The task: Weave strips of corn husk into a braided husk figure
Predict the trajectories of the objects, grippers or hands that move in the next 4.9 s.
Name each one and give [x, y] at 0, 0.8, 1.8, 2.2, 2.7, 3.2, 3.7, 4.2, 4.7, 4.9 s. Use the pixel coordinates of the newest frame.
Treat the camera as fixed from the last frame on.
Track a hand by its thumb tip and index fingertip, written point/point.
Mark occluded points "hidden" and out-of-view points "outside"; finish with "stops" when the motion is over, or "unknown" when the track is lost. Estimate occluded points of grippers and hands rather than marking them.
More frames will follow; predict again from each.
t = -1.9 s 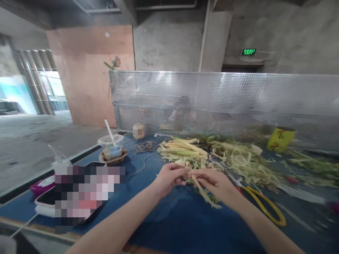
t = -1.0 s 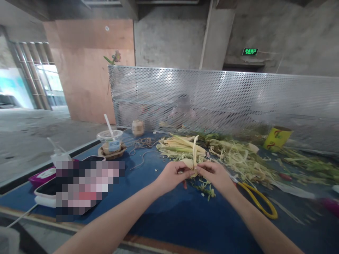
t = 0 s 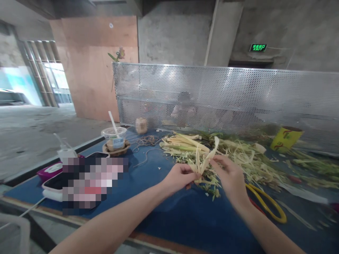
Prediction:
pale corn husk braid: [199, 174] [196, 177] [199, 178] [199, 180] [199, 179] [199, 181] [200, 182] [199, 170] stops
left hand: [204, 175]/[200, 181] [206, 183]/[200, 192] [203, 179]/[201, 186] [200, 176]/[198, 183] [200, 188]/[202, 186] [204, 192]/[201, 188] [204, 193]/[203, 190] [200, 176]/[203, 173] [198, 178]/[196, 169] [198, 179]/[186, 162]
right hand: [210, 161]/[210, 160] [199, 168]/[198, 174] [206, 174]/[197, 170] [205, 175]/[200, 179] [208, 175]/[202, 178] [206, 179]/[202, 185] [204, 179]/[203, 186] [206, 171]/[206, 161] [193, 176]/[189, 165] [194, 175]/[192, 174]

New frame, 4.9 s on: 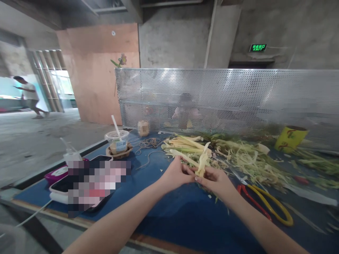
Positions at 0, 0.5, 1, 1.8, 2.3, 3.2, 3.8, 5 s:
pale corn husk braid: [200, 172] [207, 167] [208, 169] [200, 167] [203, 172] [195, 167] [196, 165] [202, 172]
left hand: [201, 181]/[188, 164] [207, 224]/[201, 190] [209, 208]/[207, 182] [201, 166]/[200, 153] [208, 176]/[203, 172] [203, 169]/[196, 170] [197, 157]/[199, 168] [205, 175]/[195, 155]
right hand: [195, 177]/[194, 175] [203, 169]/[202, 165] [203, 172]/[200, 166] [207, 165]/[199, 155] [206, 168]/[207, 167] [203, 174]/[206, 182] [207, 177]/[202, 174] [201, 170]/[200, 170]

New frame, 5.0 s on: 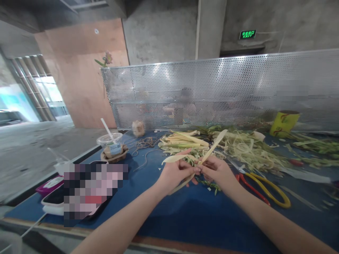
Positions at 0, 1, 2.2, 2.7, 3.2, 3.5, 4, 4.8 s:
pale corn husk braid: [198, 167] [200, 163] [191, 160] [194, 163] [196, 164] [189, 162] [193, 167] [197, 166]
left hand: [201, 169]/[191, 150] [205, 167]/[203, 170] [192, 158]/[194, 157] [196, 162]/[195, 158] [197, 166]/[196, 162] [192, 165]/[192, 161] [192, 169]/[194, 165] [200, 164]/[200, 172]
right hand: [197, 165]/[196, 164] [201, 160]/[194, 158] [201, 170]/[193, 159] [206, 160]/[198, 160] [199, 161]/[204, 159] [201, 166]/[199, 162] [201, 171]/[195, 171] [200, 164]/[201, 166]

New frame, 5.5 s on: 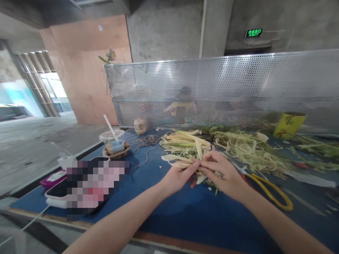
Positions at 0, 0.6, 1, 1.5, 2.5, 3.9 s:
pale corn husk braid: [199, 166] [205, 175] [203, 170] [202, 170] [201, 169] [204, 163]
left hand: [202, 163]/[200, 175] [209, 175]/[205, 187] [203, 166]/[201, 174] [204, 166]/[202, 178] [206, 181]/[207, 175] [203, 172]/[201, 163]
right hand: [206, 166]/[195, 165] [211, 163]/[198, 162] [214, 168]/[204, 168] [205, 172]/[206, 175] [210, 170]/[206, 176] [201, 171]/[197, 160]

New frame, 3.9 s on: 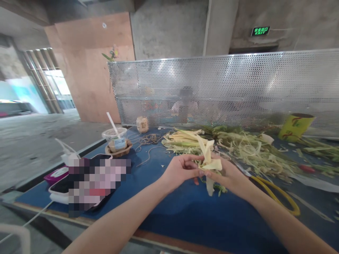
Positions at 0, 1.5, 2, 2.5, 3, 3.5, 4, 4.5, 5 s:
pale corn husk braid: [208, 163] [219, 158] [212, 160] [203, 161] [196, 158] [205, 163] [203, 167] stops
left hand: [207, 173]/[204, 164] [213, 195]/[201, 174] [214, 189]/[206, 166] [206, 167]/[204, 157] [200, 158]/[195, 157] [206, 164]/[201, 162] [209, 168]/[203, 169] [202, 158]/[199, 159] [197, 157]/[195, 158]
right hand: [204, 171]/[200, 160] [211, 157]/[213, 154] [214, 152]/[206, 156] [206, 159]/[202, 151] [209, 161]/[209, 148] [208, 157]/[204, 161] [213, 157]/[217, 162] [200, 168]/[195, 163] [199, 169]/[199, 168]

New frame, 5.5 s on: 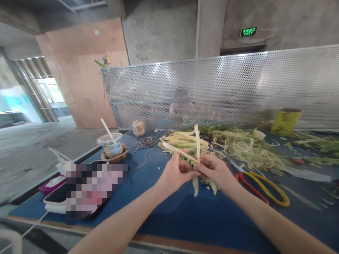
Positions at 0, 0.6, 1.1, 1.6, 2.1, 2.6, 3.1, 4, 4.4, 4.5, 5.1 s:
left hand: [199, 170]/[189, 155] [203, 180]/[196, 157] [199, 167]/[198, 171] [198, 164]/[197, 176] [203, 171]/[202, 178] [191, 158]/[190, 147] [191, 158]/[193, 149] [205, 179]/[198, 154] [205, 171]/[204, 176] [204, 171]/[202, 176] [200, 168]/[199, 172]
right hand: [194, 166]/[194, 164] [197, 162]/[197, 162] [195, 166]/[195, 156] [199, 162]/[195, 157] [202, 159]/[203, 166] [193, 167]/[193, 156] [193, 166]/[199, 174] [201, 155]/[201, 165] [196, 163]/[192, 162] [197, 163]/[193, 164] [199, 171]/[192, 161]

